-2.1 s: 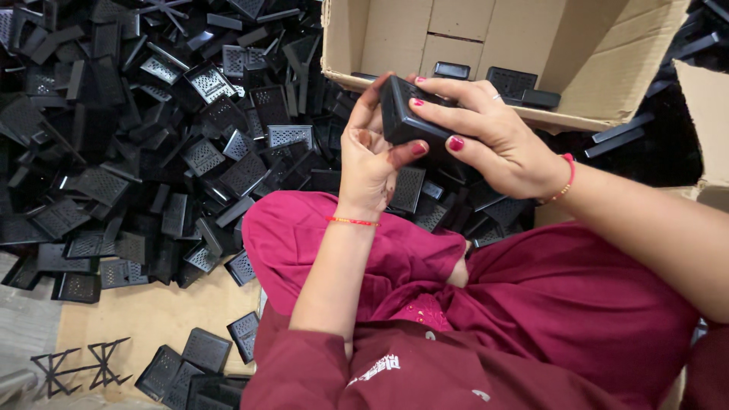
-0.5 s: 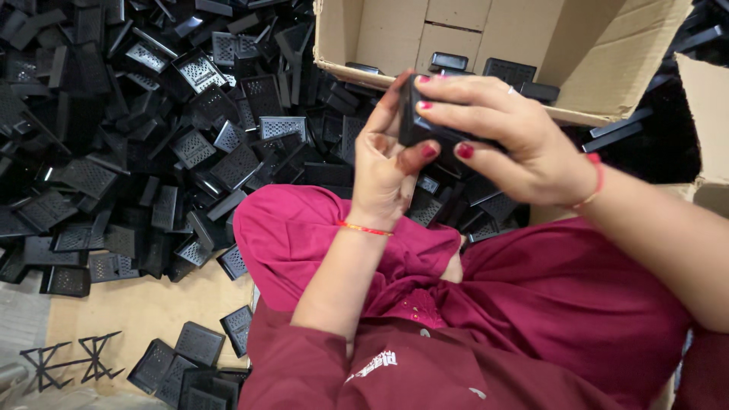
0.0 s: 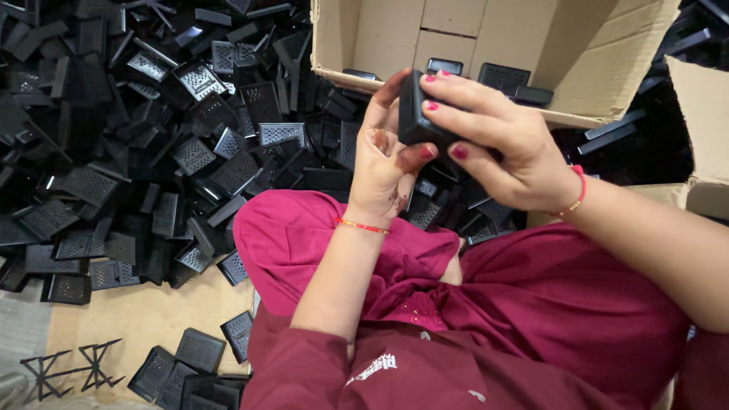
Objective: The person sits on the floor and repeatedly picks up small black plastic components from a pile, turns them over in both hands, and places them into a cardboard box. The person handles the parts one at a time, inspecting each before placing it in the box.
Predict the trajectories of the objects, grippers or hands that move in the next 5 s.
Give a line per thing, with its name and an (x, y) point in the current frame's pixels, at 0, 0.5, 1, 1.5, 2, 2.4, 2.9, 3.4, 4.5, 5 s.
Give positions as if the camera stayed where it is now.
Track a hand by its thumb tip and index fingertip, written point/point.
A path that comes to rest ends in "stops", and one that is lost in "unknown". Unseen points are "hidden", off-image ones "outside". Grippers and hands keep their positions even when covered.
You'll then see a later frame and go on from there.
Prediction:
black plastic case: (431, 116) (426, 119) (422, 123) (422, 122) (421, 120) (438, 130) (394, 135) (479, 24) (471, 86) (471, 86)
black perforated plastic case half: hidden hidden hidden hidden hidden hidden hidden hidden (410, 162) (426, 147)
left hand: (436, 155)/(407, 76) (433, 162)/(402, 81) (423, 166)/(402, 84) (422, 162)/(402, 82) (426, 153)/(404, 78) (417, 153)/(404, 83) (335, 146)/(361, 109) (347, 98)/(335, 83) (385, 160)/(391, 152) (344, 127)/(334, 108)
right hand: (461, 146)/(432, 112) (456, 151)/(424, 121) (441, 160)/(413, 127) (447, 153)/(415, 123) (445, 150)/(414, 115) (476, 179)/(435, 76) (440, 156)/(432, 118) (508, 48)/(507, 16) (422, 147)/(410, 128) (439, 161)/(416, 143)

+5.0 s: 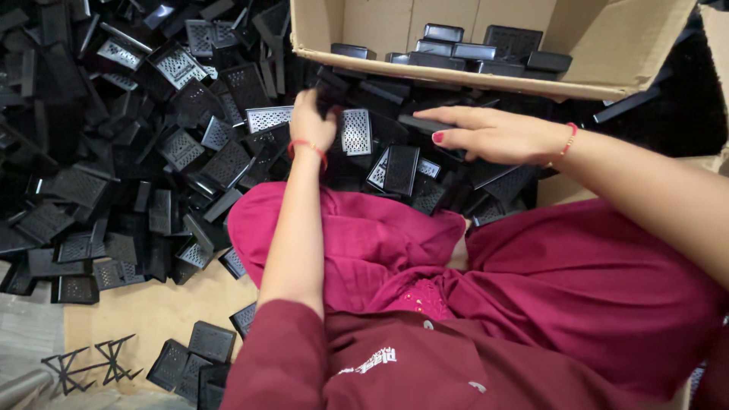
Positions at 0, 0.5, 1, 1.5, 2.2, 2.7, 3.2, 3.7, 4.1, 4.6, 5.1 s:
black perforated plastic case half: (427, 124) (434, 113) (431, 111) (438, 117) (412, 107) (416, 100) (418, 103) (421, 104) (422, 116) (431, 119) (429, 110)
black plastic case half: hidden hidden hidden hidden (394, 127) (404, 117) (406, 122) (404, 124) (406, 136) (423, 137) (418, 132)
left hand: (338, 103)/(325, 83) (320, 90)/(320, 92) (335, 97)/(308, 69) (329, 132)/(302, 95) (417, 164)/(372, 55) (420, 138)/(382, 44) (416, 143)/(386, 52) (413, 151)/(389, 53) (411, 164)/(392, 65) (409, 154)/(389, 63) (420, 154)/(396, 64)
right hand: (441, 140)/(416, 119) (448, 131)/(423, 102) (449, 130)/(420, 97) (462, 134)/(432, 104) (441, 149)/(405, 99) (448, 137)/(411, 93) (446, 145)/(405, 98) (449, 145)/(412, 107) (453, 160)/(416, 134) (481, 126)/(437, 91) (457, 154)/(416, 121)

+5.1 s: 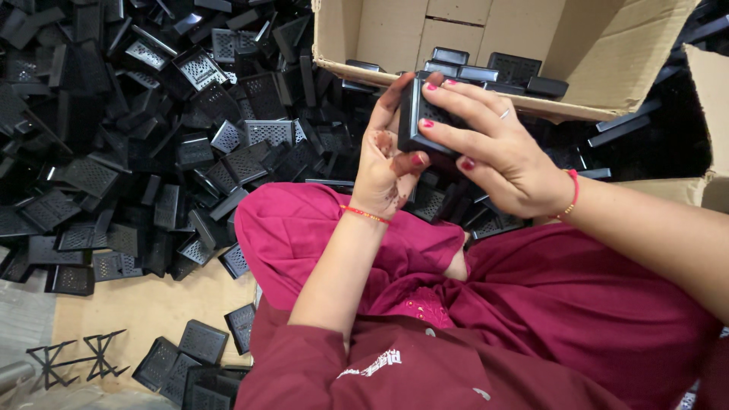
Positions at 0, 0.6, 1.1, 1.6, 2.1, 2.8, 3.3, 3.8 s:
black perforated plastic case half: (439, 120) (405, 111) (408, 112) (404, 124) (556, 50) hidden hidden hidden
black plastic case half: (427, 139) (402, 131) (405, 133) (406, 137) hidden hidden hidden hidden
black perforated plastic tray: hidden hidden hidden hidden hidden (374, 161) (431, 125) (456, 98)
left hand: (428, 159)/(409, 77) (365, 122)/(378, 75) (356, 120)/(385, 71) (359, 138)/(371, 111) (310, 96)/(301, 78) (371, 160)/(370, 145) (410, 151)/(411, 129) (332, 140)/(308, 124)
right hand: (463, 160)/(426, 128) (446, 163)/(443, 114) (453, 140)/(452, 110) (451, 148)/(449, 108) (529, 57)/(539, 50) (492, 80)/(513, 71) (436, 166)/(410, 87) (454, 132)/(444, 57)

